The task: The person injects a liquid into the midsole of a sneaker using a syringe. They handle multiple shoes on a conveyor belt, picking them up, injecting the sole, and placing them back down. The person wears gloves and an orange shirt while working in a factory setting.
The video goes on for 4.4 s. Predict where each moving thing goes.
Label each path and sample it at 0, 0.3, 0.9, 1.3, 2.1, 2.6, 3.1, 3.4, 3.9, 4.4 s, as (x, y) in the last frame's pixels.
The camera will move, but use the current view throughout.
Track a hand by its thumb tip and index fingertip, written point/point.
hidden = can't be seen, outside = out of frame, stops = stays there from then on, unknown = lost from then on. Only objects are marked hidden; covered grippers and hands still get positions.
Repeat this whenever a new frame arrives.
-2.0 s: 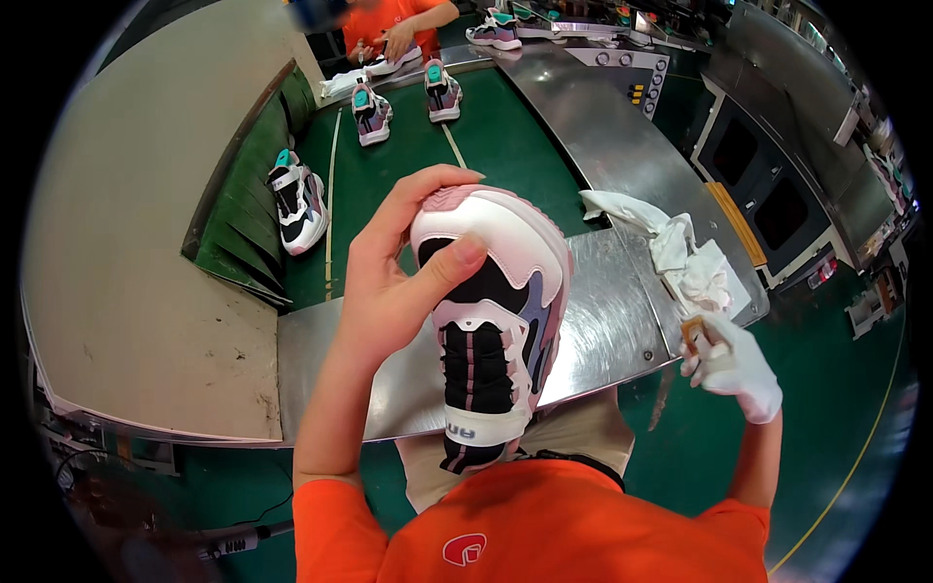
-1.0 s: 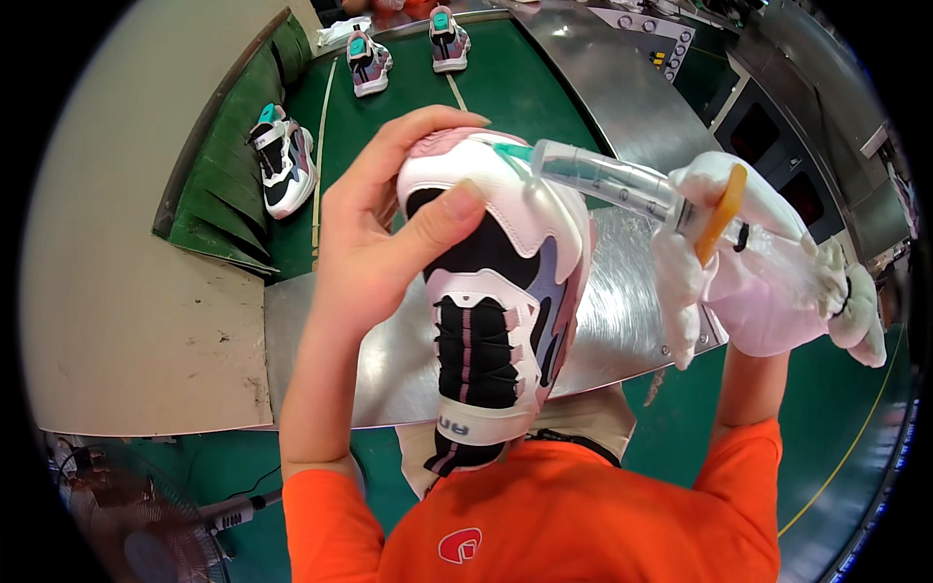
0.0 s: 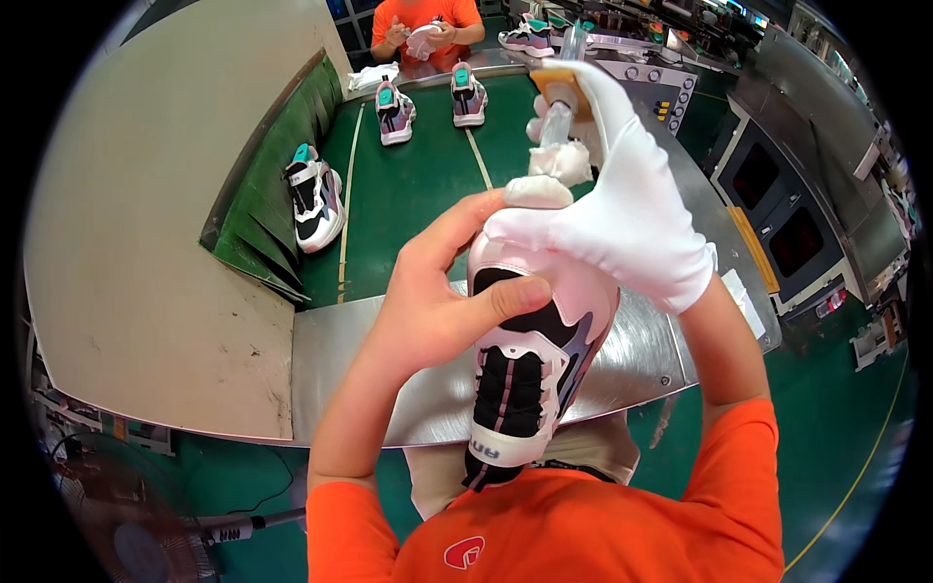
white, pink and black sneaker: (536, 343) (533, 345) (541, 340) (537, 333) (529, 330) (510, 351) (510, 377) (514, 379) stops
syringe with orange flange: (561, 102) (585, 120) (716, 327) (725, 303) (689, 285) (635, 304) (646, 348) (655, 366) (677, 393) (702, 370)
left hand: (550, 293)/(527, 201) (547, 294)/(528, 210) (561, 287)/(555, 208) (551, 276)/(543, 201) (520, 259)/(497, 189) (438, 261)/(430, 220) (411, 275)/(425, 252) stops
right hand: (503, 227)/(543, 77) (528, 221)/(580, 101) (695, 358)/(708, 320) (835, 415)/(712, 274) (777, 314)/(646, 239) (655, 302)/(634, 250) (693, 351)/(630, 333) (693, 365)/(633, 350) (733, 398)/(666, 383) (742, 396)/(689, 356)

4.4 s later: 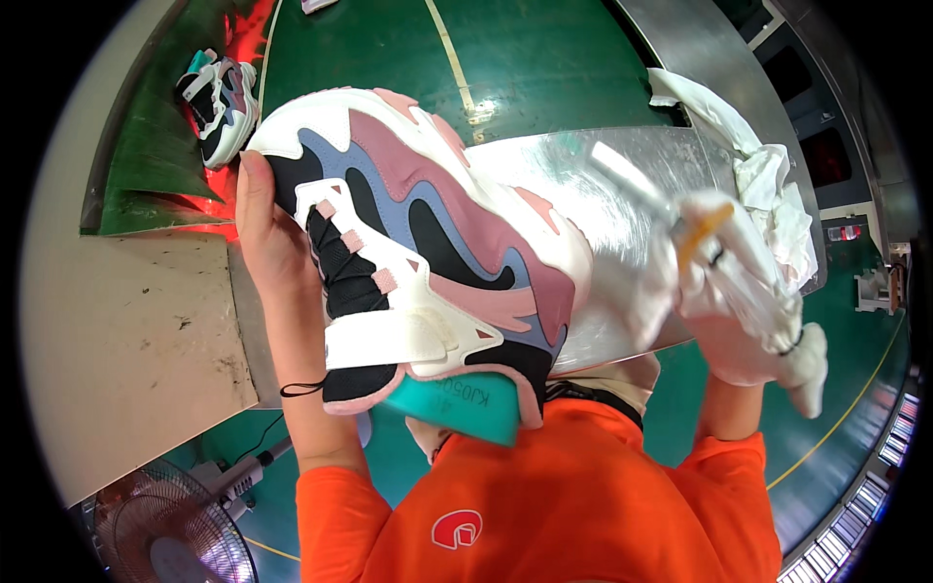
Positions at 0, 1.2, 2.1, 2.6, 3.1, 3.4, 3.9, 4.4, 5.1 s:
white, pink and black sneaker: (426, 259) (422, 250) (411, 248) (414, 246) (424, 242) (416, 241) (427, 229) stops
syringe with orange flange: (692, 236) (779, 267) (718, 206) (730, 226) (730, 226) (730, 226) (730, 226) (720, 210) (738, 265)
white wiping cloth: (729, 131) (729, 131) (729, 131) (691, 78) (594, 200) (502, 143) (719, 35) (740, 100) (740, 100)
left hand: (246, 154)/(281, 127) (228, 150)/(261, 117) (218, 159)/(252, 123) (231, 157)/(259, 121) (245, 142)/(277, 108) (242, 138)/(278, 104) (248, 137)/(279, 103) (239, 142)/(276, 101) (235, 141)/(267, 103)
right hand: (769, 301)/(670, 208) (749, 322)/(772, 243) (677, 271)/(716, 182) (728, 110)/(724, 99) (599, 213)/(599, 200) (549, 236)/(532, 217) (767, 52)/(771, 47) (740, 328)/(721, 208) (725, 345)/(739, 248)

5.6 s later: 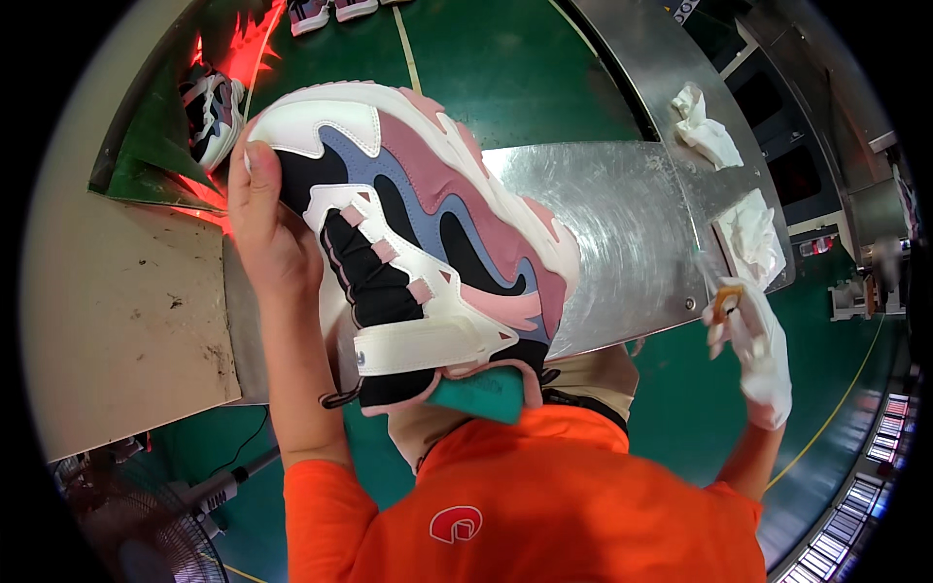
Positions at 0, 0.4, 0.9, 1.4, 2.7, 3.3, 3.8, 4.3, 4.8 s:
white, pink and black sneaker: (420, 248) (414, 248) (412, 250) (406, 257) (390, 275) (375, 263) (357, 254) (337, 242) (344, 270)
syringe with orange flange: (725, 302) (633, 310) (632, 302) (642, 301) (651, 306) (637, 301) (632, 293) (641, 281) (624, 294)
left hand: (251, 142)/(279, 112) (245, 147)/(270, 114) (241, 150)/(271, 118) (240, 151)/(271, 125) (242, 162)/(272, 151) (260, 167)/(296, 164) (231, 191)/(265, 172) (220, 169)/(252, 158) (246, 309)/(261, 295)
right hand: (728, 353)/(724, 277) (711, 366)/(641, 296) (676, 323)/(609, 264) (705, 338)/(623, 270) (720, 332)/(636, 294) (679, 309)/(614, 284) (703, 314)/(612, 269) (721, 337)/(636, 266) (700, 371)/(613, 282)

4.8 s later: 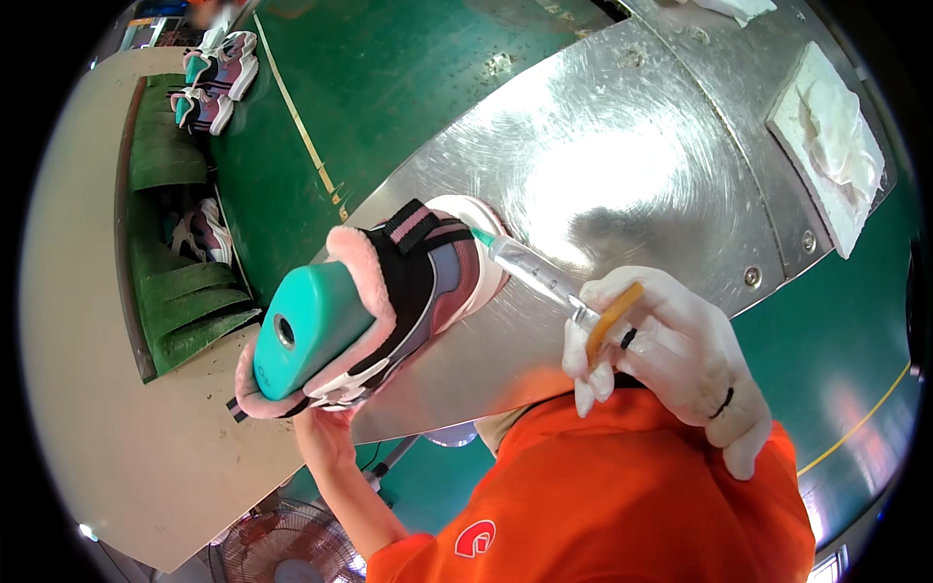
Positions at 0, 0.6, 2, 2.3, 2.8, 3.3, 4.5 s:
white, pink and black sneaker: (372, 309) (387, 310) (435, 309) (446, 323) (318, 240) (244, 176) (236, 190)
syringe with orange flange: (601, 321) (601, 323) (598, 407) (711, 305) (754, 174) (760, 156) (821, 90)
left hand: (296, 385)/(310, 362) (333, 415)/(351, 393) (442, 458)/(444, 420) (462, 430)/(381, 365) (265, 222)/(263, 207) (235, 154)/(214, 182) (840, 155)/(832, 159)
right hand: (720, 444)/(577, 309) (698, 478)/(570, 322) (622, 526)/(586, 340) (624, 434)/(697, 266) (707, 188)/(791, 117) (699, 206)/(760, 136) (851, 133)/(835, 112)

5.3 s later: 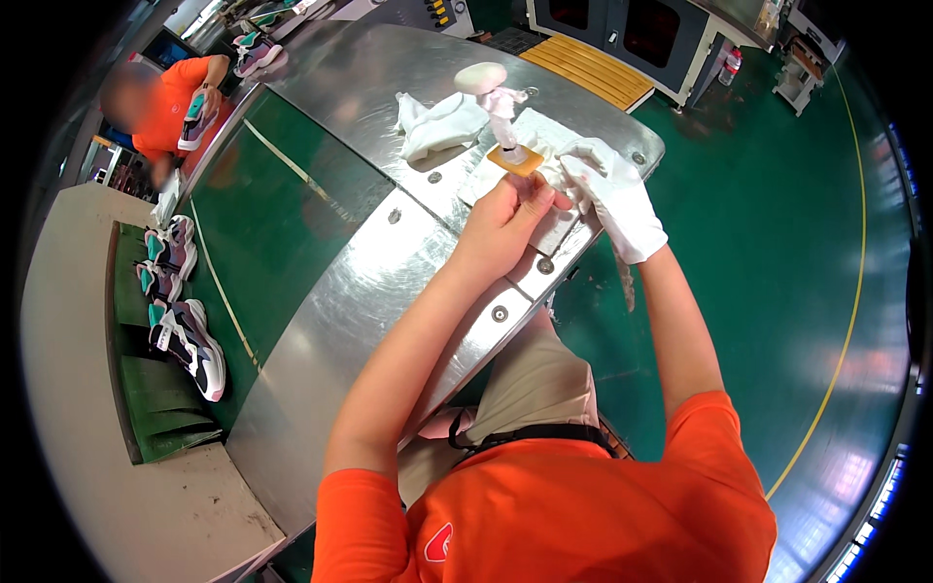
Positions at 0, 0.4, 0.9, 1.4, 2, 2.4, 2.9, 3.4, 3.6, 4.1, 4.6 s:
syringe with orange flange: (513, 156) (529, 161) (563, 163) (547, 167) (548, 212) (667, 103) (615, 118) (625, 111) (618, 112) (595, 118) (604, 109)
left hand: (548, 190)/(554, 196) (553, 195)/(554, 194) (578, 196)/(565, 165) (564, 209)/(534, 159) (547, 227)/(531, 161) (519, 188)/(519, 162) (592, 137)/(586, 108) (625, 116)/(615, 99) (617, 115)/(610, 102) (598, 124)/(594, 106) (570, 157)/(550, 114)
right hand: (569, 165)/(562, 160) (570, 165)/(564, 158) (617, 165)/(614, 141) (599, 190)/(603, 152) (550, 227)/(545, 183) (614, 136)/(617, 124) (590, 163)/(588, 142) (598, 153)/(589, 125) (597, 155)/(587, 128) (595, 159)/(590, 145) (625, 177)/(627, 148)

